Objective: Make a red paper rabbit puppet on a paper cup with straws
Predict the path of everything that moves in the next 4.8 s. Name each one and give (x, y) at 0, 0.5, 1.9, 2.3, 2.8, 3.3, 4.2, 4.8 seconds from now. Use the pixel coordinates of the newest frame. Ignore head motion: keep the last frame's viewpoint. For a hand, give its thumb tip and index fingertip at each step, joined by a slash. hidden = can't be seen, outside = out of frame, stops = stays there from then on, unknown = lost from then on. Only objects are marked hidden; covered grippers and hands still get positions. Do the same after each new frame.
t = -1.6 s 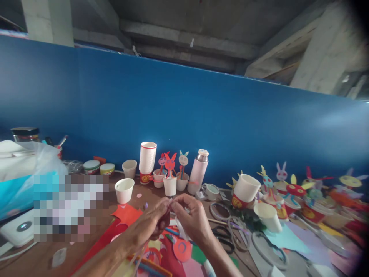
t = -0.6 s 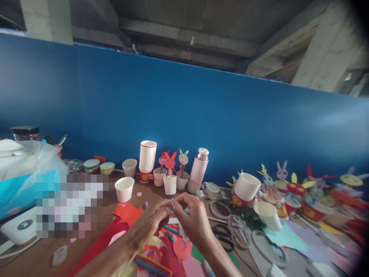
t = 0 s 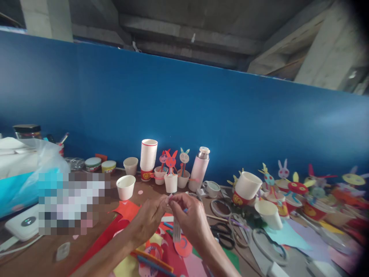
bundle of pink and white straws: hidden hidden (161, 206) (156, 212) (148, 226) (145, 231) (156, 220) (164, 208)
clear tape roll: (177, 229) (172, 229) (178, 222) (176, 222) (178, 223) (174, 224) stops
right hand: (173, 201)/(170, 205) (172, 201)/(171, 201) (175, 200)/(172, 206) (173, 201)/(171, 203) (173, 206)/(171, 198) (173, 213)/(170, 198) (173, 208)/(174, 209) (177, 204)/(174, 218)

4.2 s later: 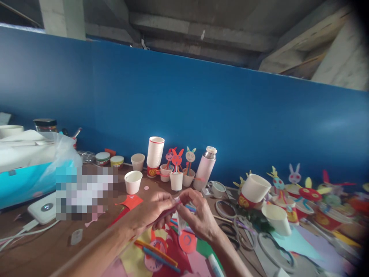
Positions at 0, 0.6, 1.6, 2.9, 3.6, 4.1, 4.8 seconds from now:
bundle of pink and white straws: (163, 215) (171, 204) (148, 222) (153, 232) (170, 204) (168, 202) (167, 205)
clear tape roll: (182, 220) (180, 222) (179, 224) (183, 228) (186, 224) (182, 223) (181, 223)
left hand: (178, 197)/(174, 209) (180, 198)/(174, 211) (172, 202)/(174, 215) (175, 210)/(176, 227) (181, 205)/(180, 213) (178, 198)/(175, 207) (179, 197)/(177, 206)
right hand: (180, 205)/(180, 206) (183, 201)/(180, 214) (179, 209)/(175, 199) (180, 212)/(178, 213) (182, 206)/(180, 207) (181, 204)/(177, 196) (181, 203)/(177, 194)

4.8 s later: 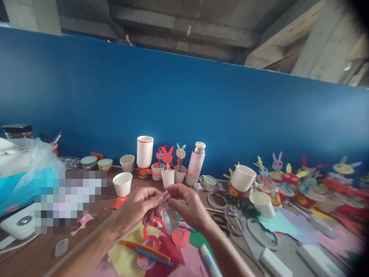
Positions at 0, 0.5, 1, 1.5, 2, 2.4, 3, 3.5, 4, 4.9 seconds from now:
bundle of pink and white straws: (156, 204) (141, 225) (143, 232) (141, 229) (157, 198) (156, 198) (158, 197) (159, 199) (138, 215) (145, 214)
clear tape roll: (170, 220) (172, 221) (175, 223) (174, 219) (165, 211) (162, 208) (163, 201) hidden hidden (164, 215)
left hand: (167, 195)/(165, 204) (165, 200)/(164, 213) (167, 205)/(167, 224) (171, 207)/(170, 212) (163, 197)/(162, 205) (163, 196)/(158, 204) (163, 194)/(157, 203) (165, 196)/(158, 206) (161, 192)/(159, 198) (161, 197)/(163, 199)
right hand: (169, 200)/(166, 192) (168, 205)/(163, 197) (168, 210)/(165, 208) (170, 203)/(168, 201) (173, 194)/(168, 193) (162, 205)/(161, 196) (164, 203)/(162, 195) (163, 204)/(163, 197) (164, 203)/(162, 197) (166, 204)/(160, 201)

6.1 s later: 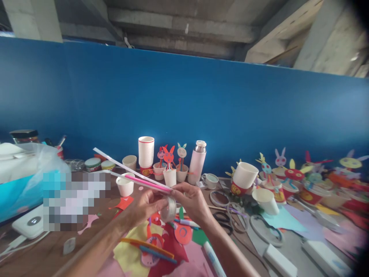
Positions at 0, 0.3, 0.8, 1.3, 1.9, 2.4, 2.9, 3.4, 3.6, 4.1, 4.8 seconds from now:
bundle of pink and white straws: (136, 176) (137, 178) (137, 180) (144, 172) (141, 175) (136, 180) (135, 172) (140, 166) (139, 167) (139, 166) (145, 165)
clear tape roll: (168, 209) (166, 204) (164, 206) (163, 200) (160, 204) (159, 203) (156, 204) (160, 204) (159, 205) (158, 207) (160, 204)
left hand: (167, 200)/(172, 192) (173, 203)/(176, 198) (176, 208)/(176, 198) (171, 196)/(173, 186) (168, 197)/(171, 189) (168, 194)/(170, 191) (164, 192)/(164, 189) (167, 192)/(168, 191) (168, 193)/(169, 190) (167, 194)/(168, 193) (168, 193)/(173, 188)
right hand: (173, 191)/(170, 193) (171, 194)/(168, 197) (171, 196)/(168, 201) (175, 191)/(173, 199) (174, 193)/(173, 204) (174, 189)/(169, 195) (169, 195)/(165, 193) (174, 193)/(170, 199) (173, 193)/(168, 199) (172, 193)/(167, 197) (173, 189)/(170, 201)

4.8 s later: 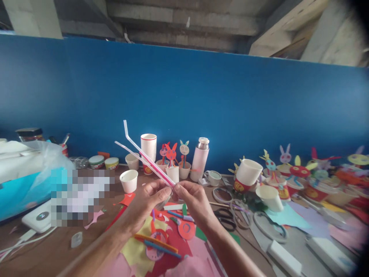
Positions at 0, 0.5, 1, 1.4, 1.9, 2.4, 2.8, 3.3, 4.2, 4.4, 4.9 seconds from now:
bundle of pink and white straws: (148, 162) (150, 161) (145, 161) (147, 161) (146, 160) (147, 158) (142, 164) (138, 169) (136, 165) (138, 164) (140, 164)
clear tape roll: (164, 201) (161, 200) (160, 200) (163, 200) (162, 197) (160, 193) (159, 194) (161, 195) (161, 197) (161, 196) (167, 195)
left hand: (171, 189)/(176, 184) (169, 189)/(172, 186) (169, 188)/(168, 188) (171, 190)/(173, 187) (169, 190)/(173, 186) (167, 193)/(172, 183) (168, 195)/(174, 183) (170, 193)/(173, 185) (169, 188)/(169, 184) (168, 187)/(171, 184) (170, 193)/(171, 178)
right hand: (176, 186)/(173, 197) (176, 185)/(171, 201) (173, 186)/(169, 192) (174, 187)/(172, 194) (172, 187)/(171, 193) (173, 190)/(171, 198) (174, 191)/(173, 201) (174, 189)/(174, 202) (173, 191)/(169, 189) (176, 189)/(170, 188) (179, 188)/(173, 190)

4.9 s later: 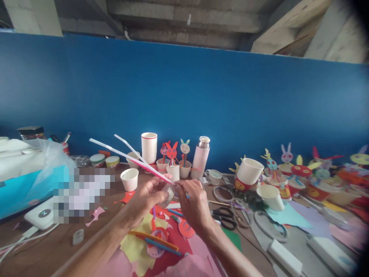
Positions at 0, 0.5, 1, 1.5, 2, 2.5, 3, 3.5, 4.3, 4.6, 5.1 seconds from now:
bundle of pink and white straws: (140, 162) (148, 169) (144, 179) (143, 235) (160, 236) (158, 240) (151, 223) (149, 217) (147, 215) (142, 212) (138, 208)
clear tape roll: (167, 194) (175, 193) (182, 192) (191, 215) (189, 212) (184, 218) (172, 195) (175, 190) (168, 187) (161, 182) (154, 180)
left hand: (171, 191)/(172, 177) (171, 196)/(173, 191) (165, 188)/(171, 190) (133, 180)/(140, 191) (169, 212)/(176, 217) (179, 210)/(178, 212) (167, 192)/(167, 195) (167, 189)/(164, 191) (161, 181)/(160, 180) (157, 178)/(155, 177) (152, 174)/(151, 174)
right hand: (180, 186)/(173, 188) (185, 183)/(179, 184) (188, 183)/(184, 185) (191, 197)/(187, 201) (189, 201)/(183, 201) (182, 205)/(175, 206) (176, 202)/(175, 186) (176, 193)/(172, 189) (180, 189)/(177, 185) (190, 193)/(188, 199) (210, 206)/(206, 203)

